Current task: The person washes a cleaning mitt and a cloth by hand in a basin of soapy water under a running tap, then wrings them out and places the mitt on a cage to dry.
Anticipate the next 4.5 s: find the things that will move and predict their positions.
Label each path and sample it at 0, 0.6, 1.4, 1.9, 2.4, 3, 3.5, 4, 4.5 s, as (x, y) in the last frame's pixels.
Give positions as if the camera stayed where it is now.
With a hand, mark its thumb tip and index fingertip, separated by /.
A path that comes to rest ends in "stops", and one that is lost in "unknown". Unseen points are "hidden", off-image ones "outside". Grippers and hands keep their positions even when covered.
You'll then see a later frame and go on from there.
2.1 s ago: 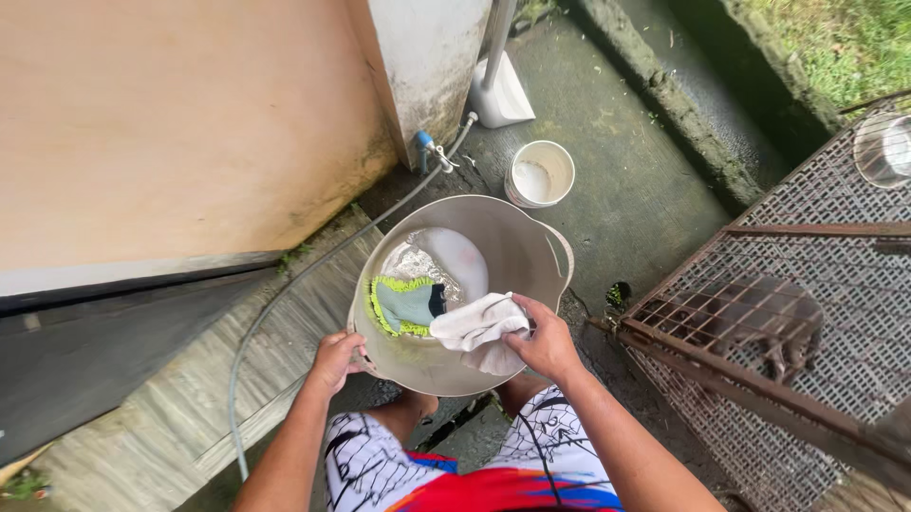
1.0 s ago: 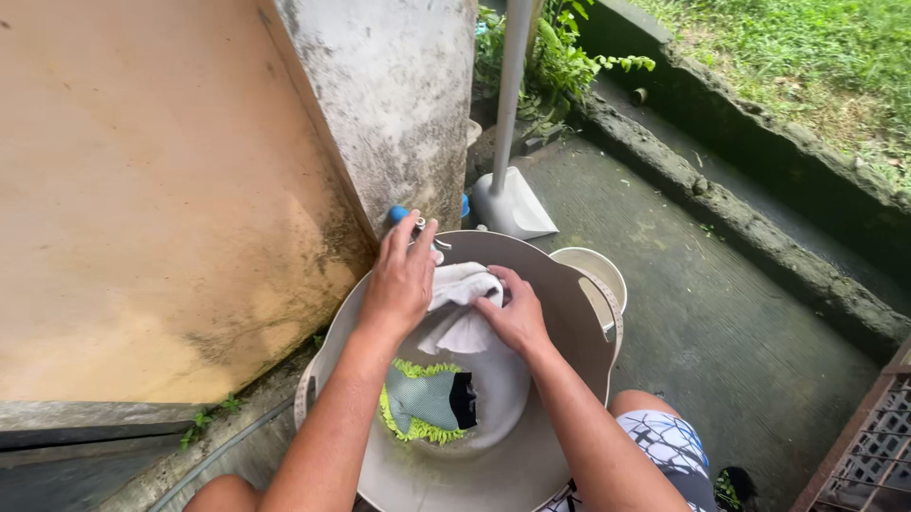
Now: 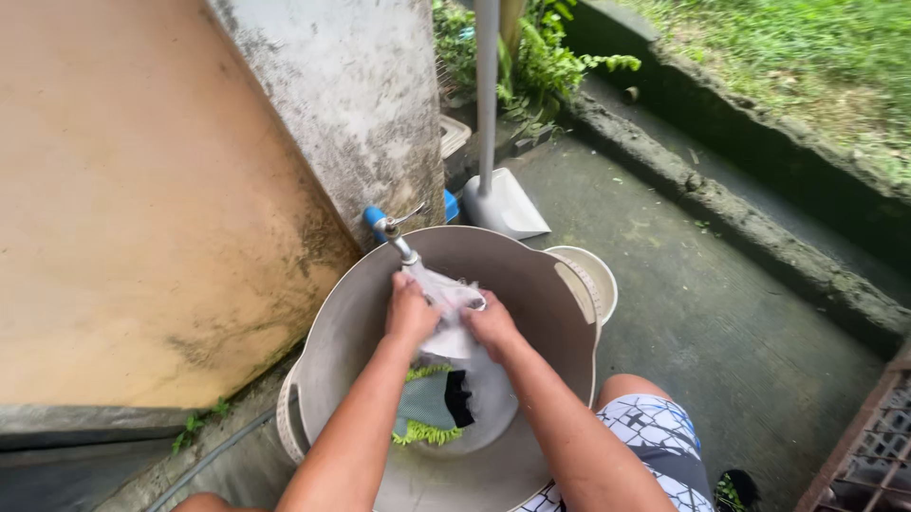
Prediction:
white cloth: (447, 307) (445, 321) (431, 313) (443, 293) (448, 279) (444, 286) (428, 294) (429, 304) (447, 294)
left hand: (445, 305)/(424, 287) (450, 313)/(395, 285) (434, 284)/(446, 288) (456, 301)/(447, 295) (451, 297)/(442, 287) (437, 286)/(453, 285) (416, 293)/(415, 289) (413, 292)/(415, 289) (436, 281)/(448, 284)
right hand: (461, 312)/(469, 293) (456, 358)/(475, 304) (445, 311)/(439, 291) (460, 300)/(466, 293) (462, 302)/(467, 289) (460, 309)/(463, 297) (448, 305)/(465, 281) (443, 310)/(448, 305) (449, 314)/(477, 284)

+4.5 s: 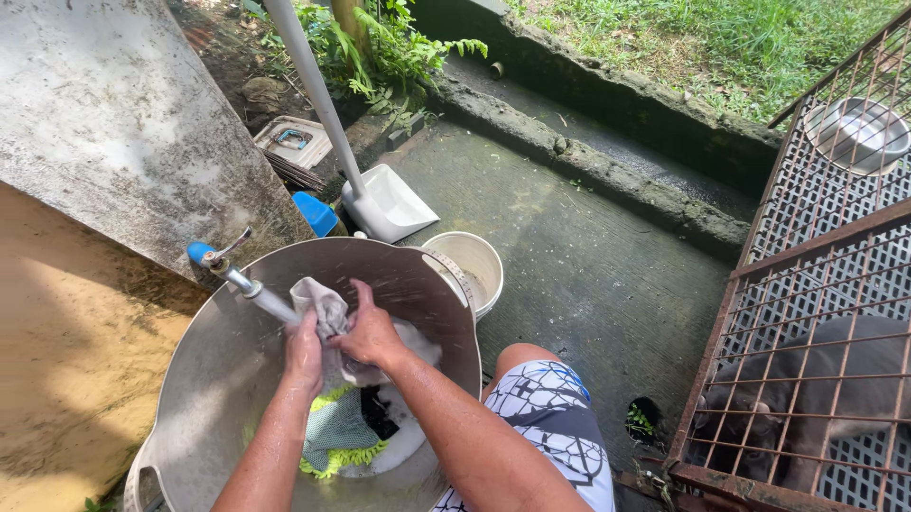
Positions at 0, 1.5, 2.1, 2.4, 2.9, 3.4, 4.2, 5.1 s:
white cloth: (326, 321) (336, 349) (339, 330) (337, 329) (342, 324) (334, 320) (320, 315) (327, 333)
left hand: (310, 310)/(327, 310) (323, 349)/(309, 341) (341, 343)/(341, 326) (357, 330)/(339, 332) (316, 304)/(328, 310) (307, 309)/(303, 313) (312, 305)/(306, 317) (297, 328)/(297, 320)
right hand: (329, 343)/(356, 303) (346, 332)/(361, 319) (343, 354)/(348, 320) (328, 346)/(328, 324) (334, 299)/(322, 310) (364, 287)/(338, 295) (333, 301)/(333, 323) (358, 339)/(364, 315)

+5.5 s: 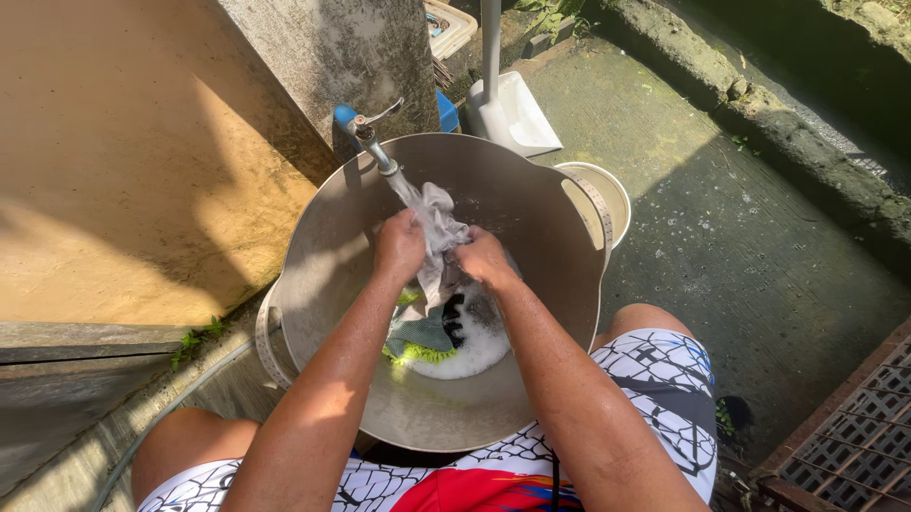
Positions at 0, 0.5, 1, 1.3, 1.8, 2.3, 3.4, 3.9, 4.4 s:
white cloth: (437, 236) (438, 243) (445, 236) (426, 231) (442, 251) (446, 231) (433, 227) (440, 242) (430, 219)
left hand: (424, 220)/(427, 214) (419, 217)/(447, 234) (420, 207)/(434, 233) (425, 230)/(421, 223) (431, 242)/(433, 244) (434, 197)/(436, 214) (441, 219)/(437, 211) (420, 207)/(439, 211) (421, 220)/(443, 218)
right hand: (453, 253)/(453, 242) (445, 237)/(437, 208) (464, 204)/(465, 209) (429, 222)/(430, 204) (462, 202)/(446, 220) (463, 210)/(451, 211) (461, 202)/(444, 207) (438, 215)/(447, 196) (430, 208)/(429, 218)

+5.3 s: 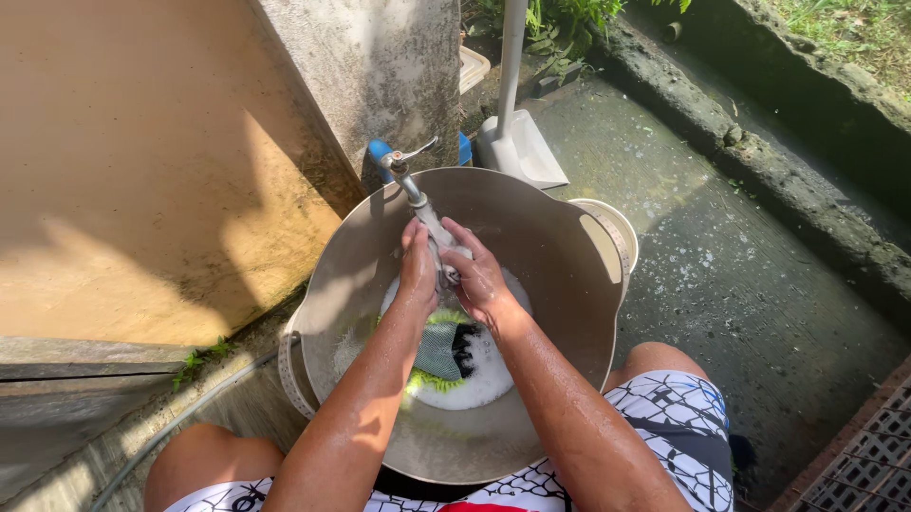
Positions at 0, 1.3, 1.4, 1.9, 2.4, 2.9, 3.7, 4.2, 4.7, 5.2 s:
white cloth: (444, 253) (452, 254) (453, 259) (422, 267) (316, 295) stops
green cleaning mitt: (443, 350) (443, 350) (443, 350) (443, 350) (443, 350) (470, 349) (447, 278) (437, 278) (429, 266) (453, 261)
left hand: (416, 227)/(429, 223) (430, 224)/(443, 227) (424, 227)/(435, 221) (400, 232)/(404, 229) (288, 275)/(276, 276) (390, 307)/(352, 266) (422, 254)/(434, 252) (418, 273)/(417, 282) (411, 231)/(425, 249) (416, 231)/(401, 252)
right hand: (446, 247)/(444, 221) (452, 252)/(448, 241) (454, 260)/(455, 237) (434, 295)/(430, 288) (396, 312)/(406, 299) (426, 378)/(427, 348) (456, 266)/(482, 247) (434, 258)/(432, 258) (425, 294)/(434, 257) (460, 270)/(454, 268)

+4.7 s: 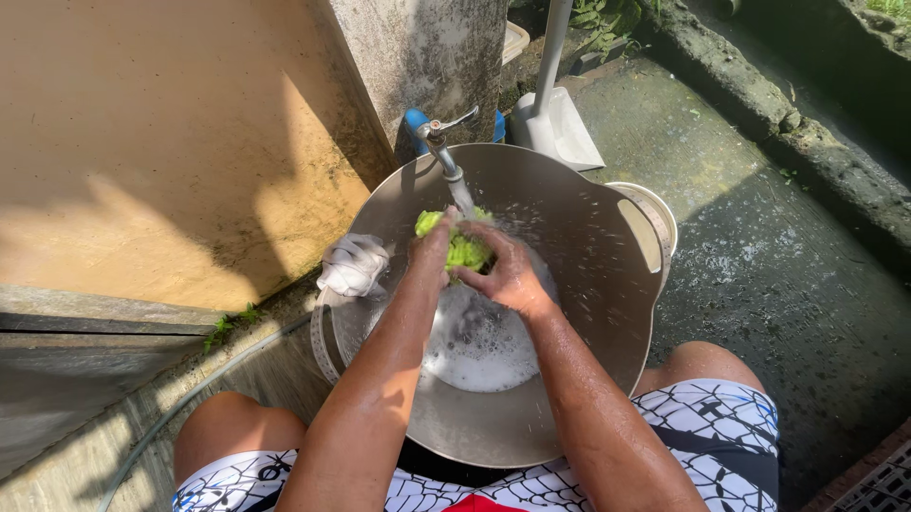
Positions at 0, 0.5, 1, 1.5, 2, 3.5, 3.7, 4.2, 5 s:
green cleaning mitt: (460, 242) (484, 238) (478, 264) (478, 256) (481, 242) (489, 257) (498, 243) (487, 236) (479, 253)
left hand: (446, 203)/(459, 223) (451, 204)/(435, 226) (457, 209)/(458, 222) (460, 206)/(466, 207) (470, 229)/(453, 216) (487, 232)/(475, 241) (476, 214)/(446, 212) (458, 217)/(473, 226) (468, 208)/(472, 211)
right hand: (459, 269)/(469, 230) (495, 246)/(488, 244) (500, 240)/(498, 241) (473, 236)/(486, 218) (504, 216)/(482, 218) (506, 223)/(494, 226) (516, 215)/(505, 215) (463, 219)/(477, 198) (500, 208)/(481, 209)

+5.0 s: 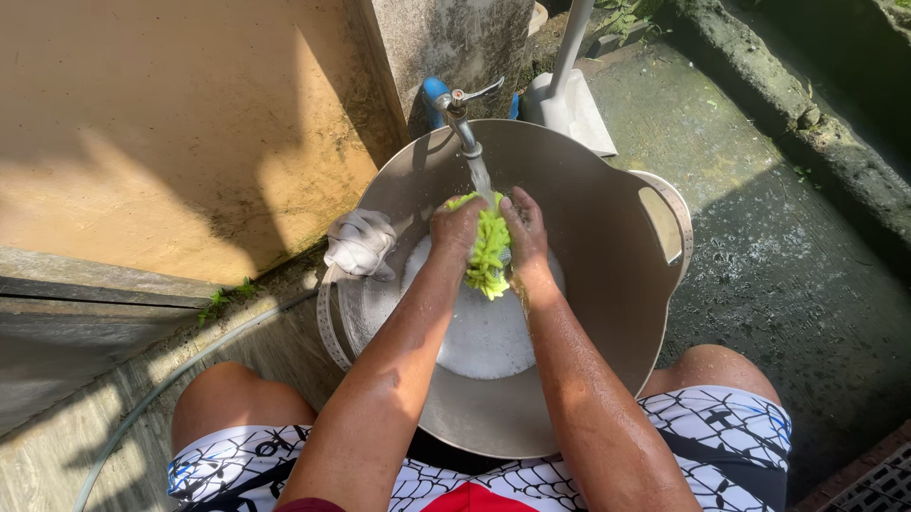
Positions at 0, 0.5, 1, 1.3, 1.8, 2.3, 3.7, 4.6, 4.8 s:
green cleaning mitt: (485, 243) (482, 237) (482, 233) (495, 218) (485, 227) (491, 228) (490, 219) (486, 221) (492, 235)
left hand: (481, 196)/(484, 200) (468, 180)/(451, 195) (473, 192)/(470, 209) (461, 172)/(460, 197) (477, 211)/(466, 197) (455, 194)/(477, 199) (466, 195)/(466, 187) (470, 203)/(461, 219) (487, 210)/(478, 220)
right hand: (517, 199)/(496, 199) (483, 211)/(487, 200) (501, 197)/(495, 194) (517, 204)/(491, 199) (513, 227)/(511, 208) (535, 215)/(507, 216) (529, 212)/(497, 204) (491, 208)/(494, 205) (503, 205)/(487, 210)

